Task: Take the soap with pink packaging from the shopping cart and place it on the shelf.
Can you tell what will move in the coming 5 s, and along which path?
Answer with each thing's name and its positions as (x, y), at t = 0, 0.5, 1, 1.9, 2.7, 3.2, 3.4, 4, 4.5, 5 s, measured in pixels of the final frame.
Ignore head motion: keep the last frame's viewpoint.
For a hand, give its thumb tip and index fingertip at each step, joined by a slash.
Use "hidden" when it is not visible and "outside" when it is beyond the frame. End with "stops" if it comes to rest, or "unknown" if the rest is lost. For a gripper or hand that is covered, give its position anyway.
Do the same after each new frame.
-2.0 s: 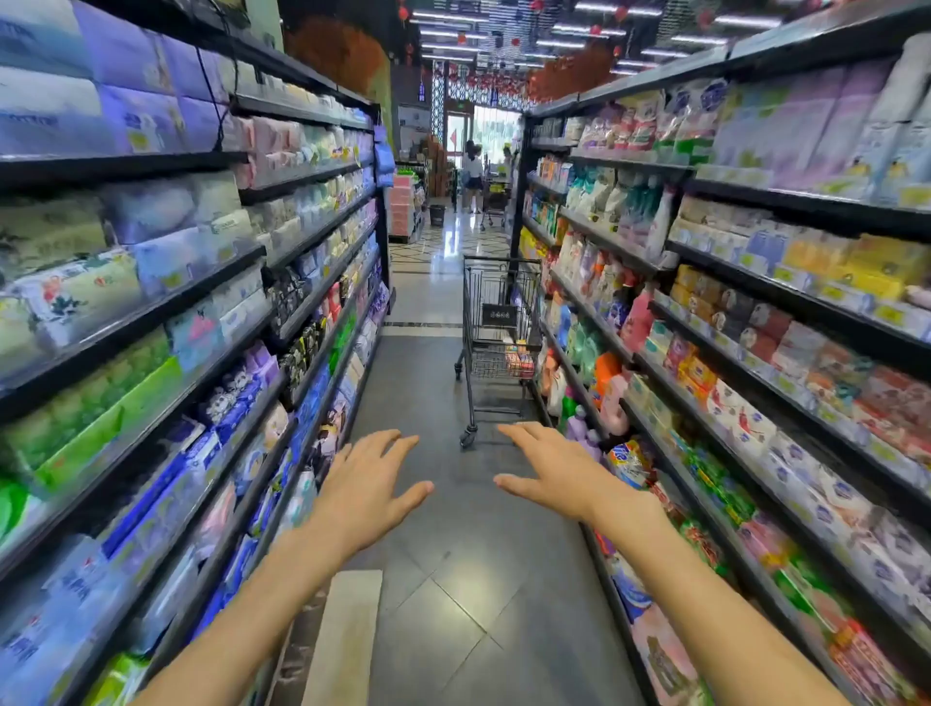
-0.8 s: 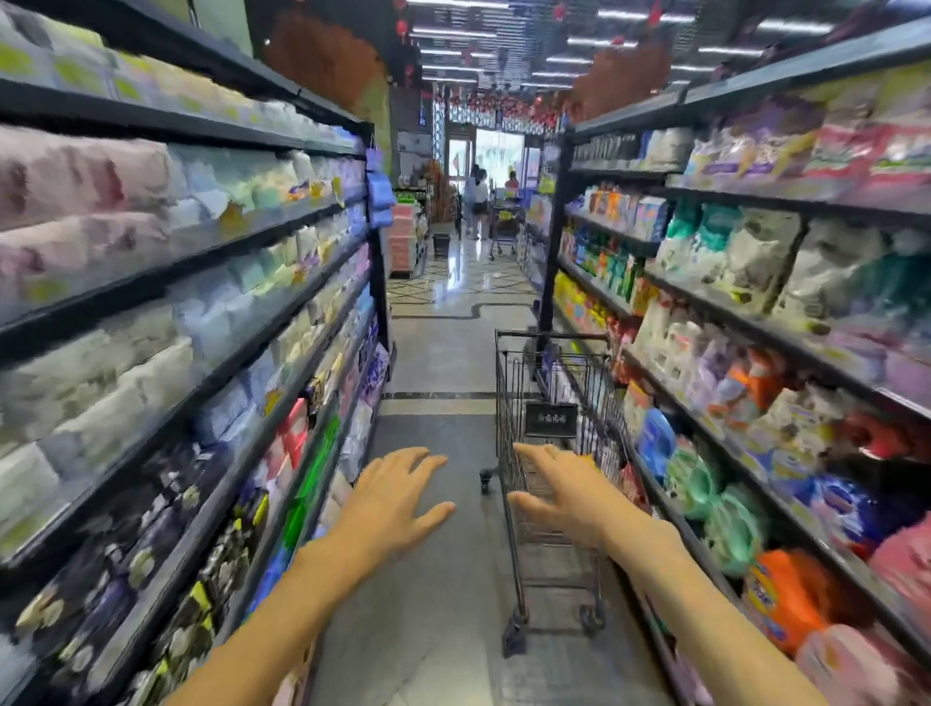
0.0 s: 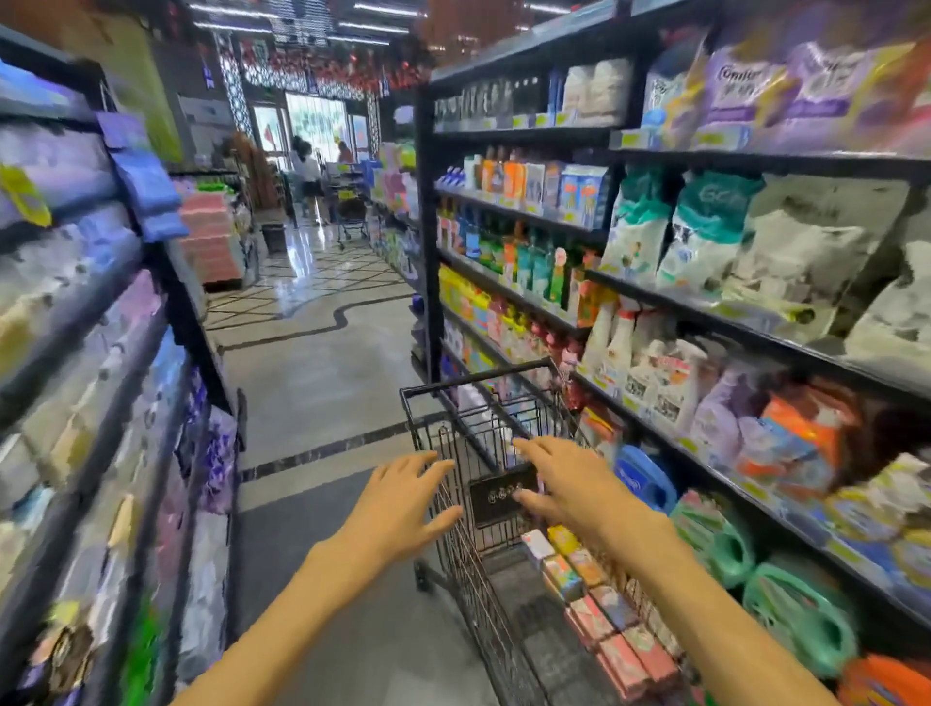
pink and white soap box: (591, 617) (591, 617) (591, 617) (591, 617) (588, 618) (578, 619) (577, 620) (591, 571) (662, 514) (894, 684)
coral pink soap box: (623, 662) (623, 662) (623, 662) (623, 662) (619, 659) (616, 661) (610, 658) (626, 626) (705, 595) outside
left hand: (465, 506)/(454, 456) (572, 423)/(580, 402) (602, 518)/(623, 510) (586, 614)/(588, 591) (582, 613)/(594, 591) (572, 615)/(584, 598) (567, 610)/(579, 602) (578, 564)/(593, 556) (646, 504)/(665, 496) (852, 644)/(918, 648)
right hand: (514, 490)/(515, 434) (604, 425)/(625, 398) (649, 536)/(681, 530) (616, 631)/(638, 631) (624, 646)/(646, 665) (620, 658)/(642, 658) (611, 655)/(625, 645) (631, 631)/(640, 618) (690, 590)/(718, 584) outside

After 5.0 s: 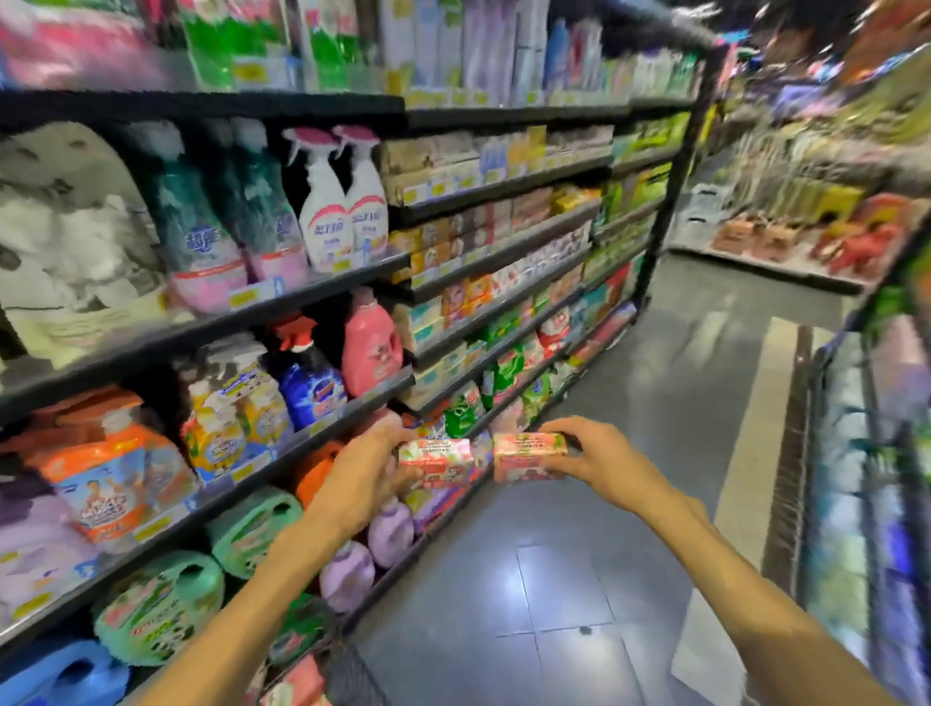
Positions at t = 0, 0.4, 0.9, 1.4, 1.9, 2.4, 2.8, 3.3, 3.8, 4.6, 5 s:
pink and white soap box: (436, 461) (612, 365) (679, 293) (679, 232) (647, 200) (588, 190) (563, 195) (550, 203) (547, 210) stops
coral pink soap box: (529, 456) (701, 374) (764, 304) (741, 236) (690, 195) (614, 183) (579, 184) (568, 190) (564, 193) (557, 203) (552, 209)
left hand: (420, 474)/(419, 440) (604, 371)/(603, 346) (671, 294)/(674, 279) (673, 231)/(674, 219) (645, 200)/(642, 191) (584, 194)/(576, 185) (557, 200)/(547, 192) (543, 209)/(531, 202) (539, 218)/(531, 210) stops
right hand: (545, 465)/(540, 438) (718, 383)/(712, 364) (779, 307)/(774, 294) (752, 240)/(749, 229) (697, 195)/(692, 187) (619, 184)/(611, 177) (581, 187)/(573, 179) (569, 191)/(559, 185) (564, 192)/(555, 185) (558, 204)/(549, 199) (554, 212)/(546, 205)

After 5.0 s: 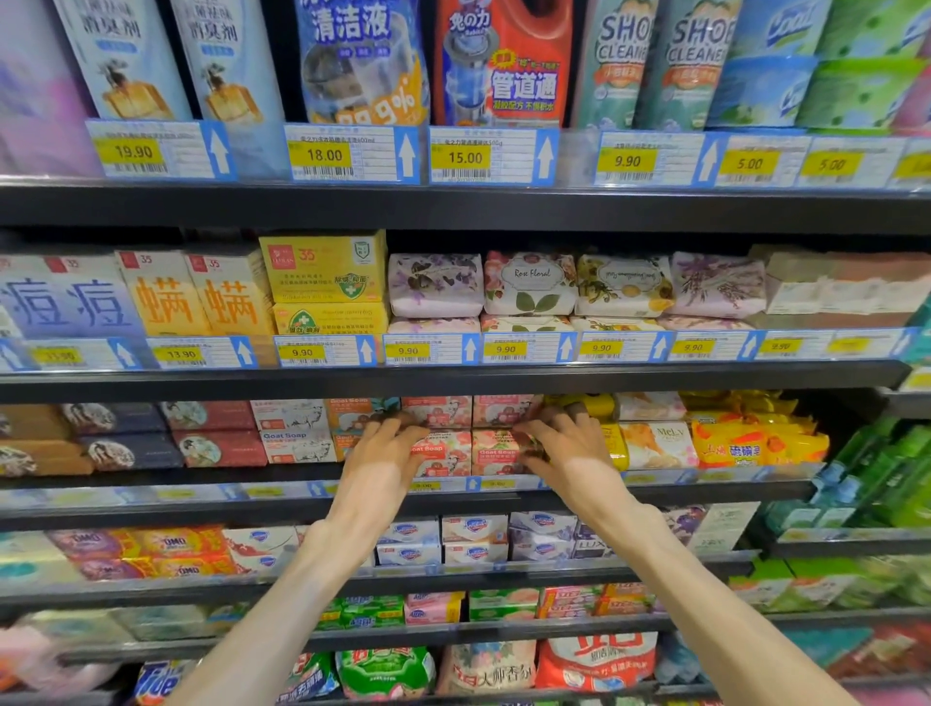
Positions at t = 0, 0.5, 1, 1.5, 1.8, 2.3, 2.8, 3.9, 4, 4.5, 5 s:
coral pink soap box: (500, 451) (502, 451) (520, 458) hidden hidden hidden hidden hidden hidden hidden hidden
left hand: (418, 455)/(420, 431) (420, 458)/(423, 431) (308, 536)/(304, 506) outside unknown
right hand: (523, 457)/(522, 427) (530, 464)/(531, 437) (365, 534)/(351, 504) outside unknown

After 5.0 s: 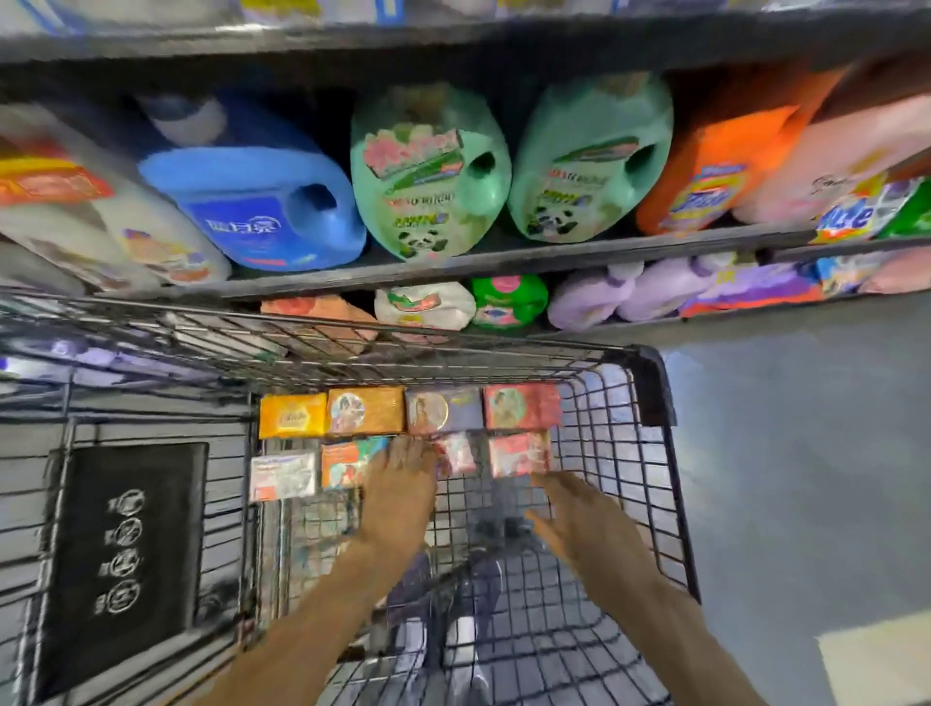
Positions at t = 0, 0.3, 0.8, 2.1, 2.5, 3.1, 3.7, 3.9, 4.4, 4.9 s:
pink and white soap box: (452, 456) (451, 454) (454, 482) (433, 489) (503, 432) hidden hidden hidden hidden hidden
coral pink soap box: (518, 454) (518, 454) (518, 455) (517, 498) (698, 485) hidden hidden hidden hidden hidden
left hand: (415, 508)/(426, 464) (413, 506)/(416, 456) (401, 530)/(430, 472) (422, 519)/(417, 483) (476, 495)/(488, 427) unknown
right hand: (524, 513)/(528, 473) (526, 513)/(525, 481) (532, 468)/(546, 450) (554, 495)/(540, 475) (729, 527)/(730, 495) unknown

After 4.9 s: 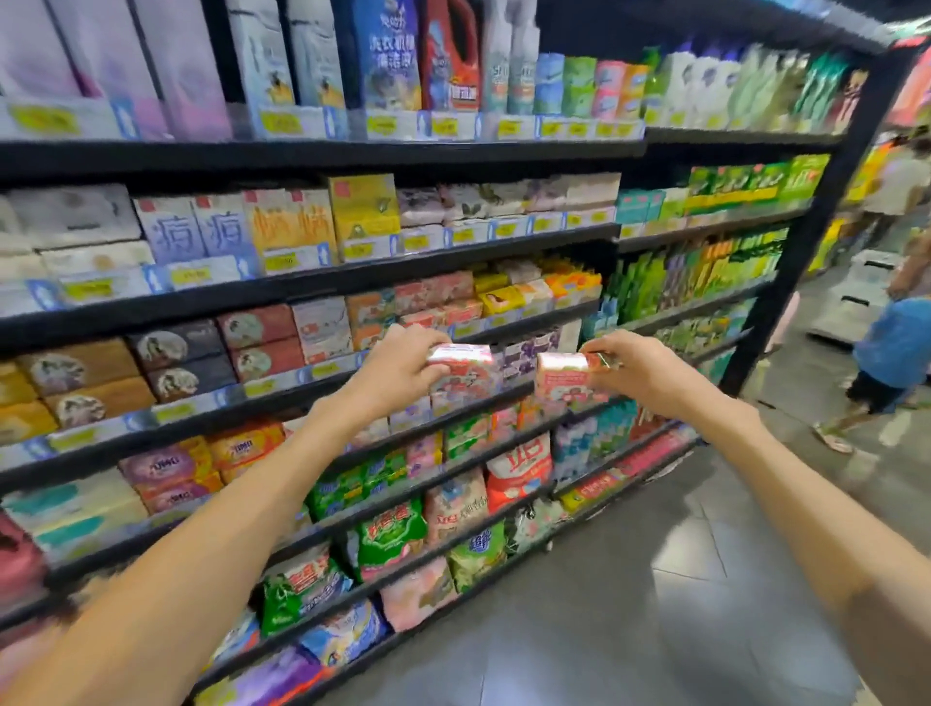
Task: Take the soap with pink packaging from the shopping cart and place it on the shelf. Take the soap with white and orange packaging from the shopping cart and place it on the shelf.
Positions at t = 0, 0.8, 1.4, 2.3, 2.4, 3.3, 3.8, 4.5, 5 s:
pink and white soap box: (461, 370) (426, 303) (428, 302) (433, 298) (432, 297) (434, 294) (434, 294) hidden hidden
coral pink soap box: (570, 377) (493, 284) (478, 281) (476, 279) (475, 279) (485, 270) (485, 270) hidden hidden
left hand: (451, 367)/(449, 353) (416, 305)/(406, 292) (418, 304)/(405, 298) (410, 312)/(411, 292) (409, 316)/(411, 295) (421, 310)/(409, 291) (343, 420)/(309, 408) unknown
right hand: (589, 381)/(583, 351) (495, 295)/(486, 276) (475, 288)/(469, 278) (474, 286)/(465, 270) (473, 286)/(464, 270) (469, 304)/(455, 281) (378, 392)/(345, 376) outside unknown

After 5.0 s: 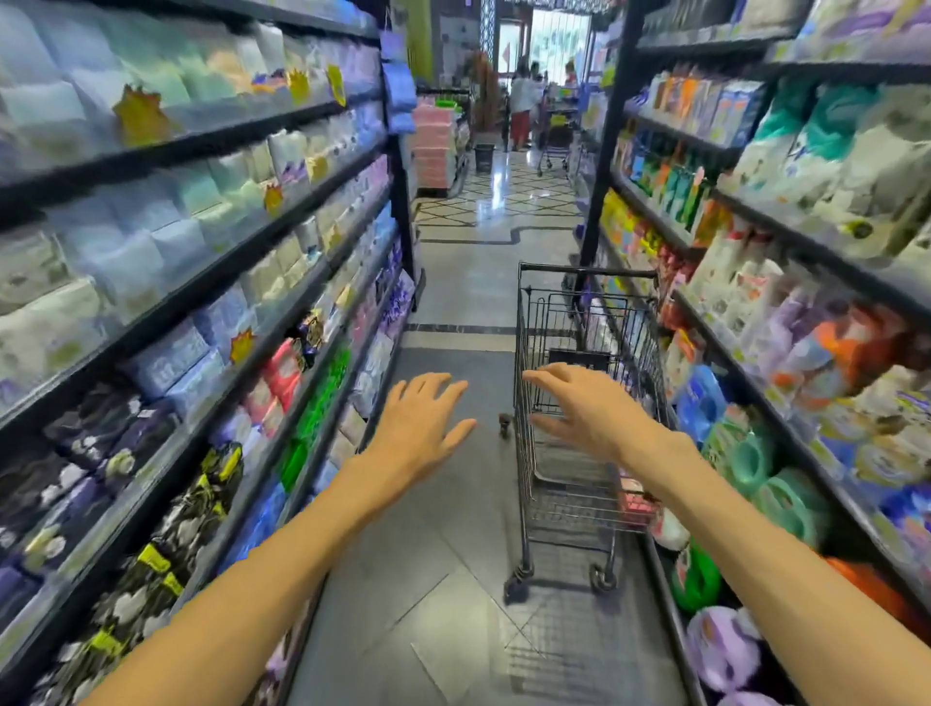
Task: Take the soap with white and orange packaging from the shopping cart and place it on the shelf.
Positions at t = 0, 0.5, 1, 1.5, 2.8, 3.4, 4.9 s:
white soap box: (589, 416) (589, 416) (589, 416) (589, 416) (589, 416) (588, 417) (636, 326)
orange and teal soap box: (597, 438) (597, 438) (597, 438) (597, 438) (597, 438) (594, 435) (643, 351)
left hand: (472, 420)/(461, 384) (451, 295)/(442, 282) (511, 234)/(514, 232) (601, 265)/(613, 260) (585, 407)/(598, 414) (577, 410)/(598, 412) (629, 317)/(644, 318)
right hand: (528, 415)/(524, 365) (492, 301)/(490, 275) (542, 246)/(551, 230) (629, 267)/(648, 255) (586, 416)/(599, 424) (584, 439)/(606, 438) (635, 347)/(654, 348)

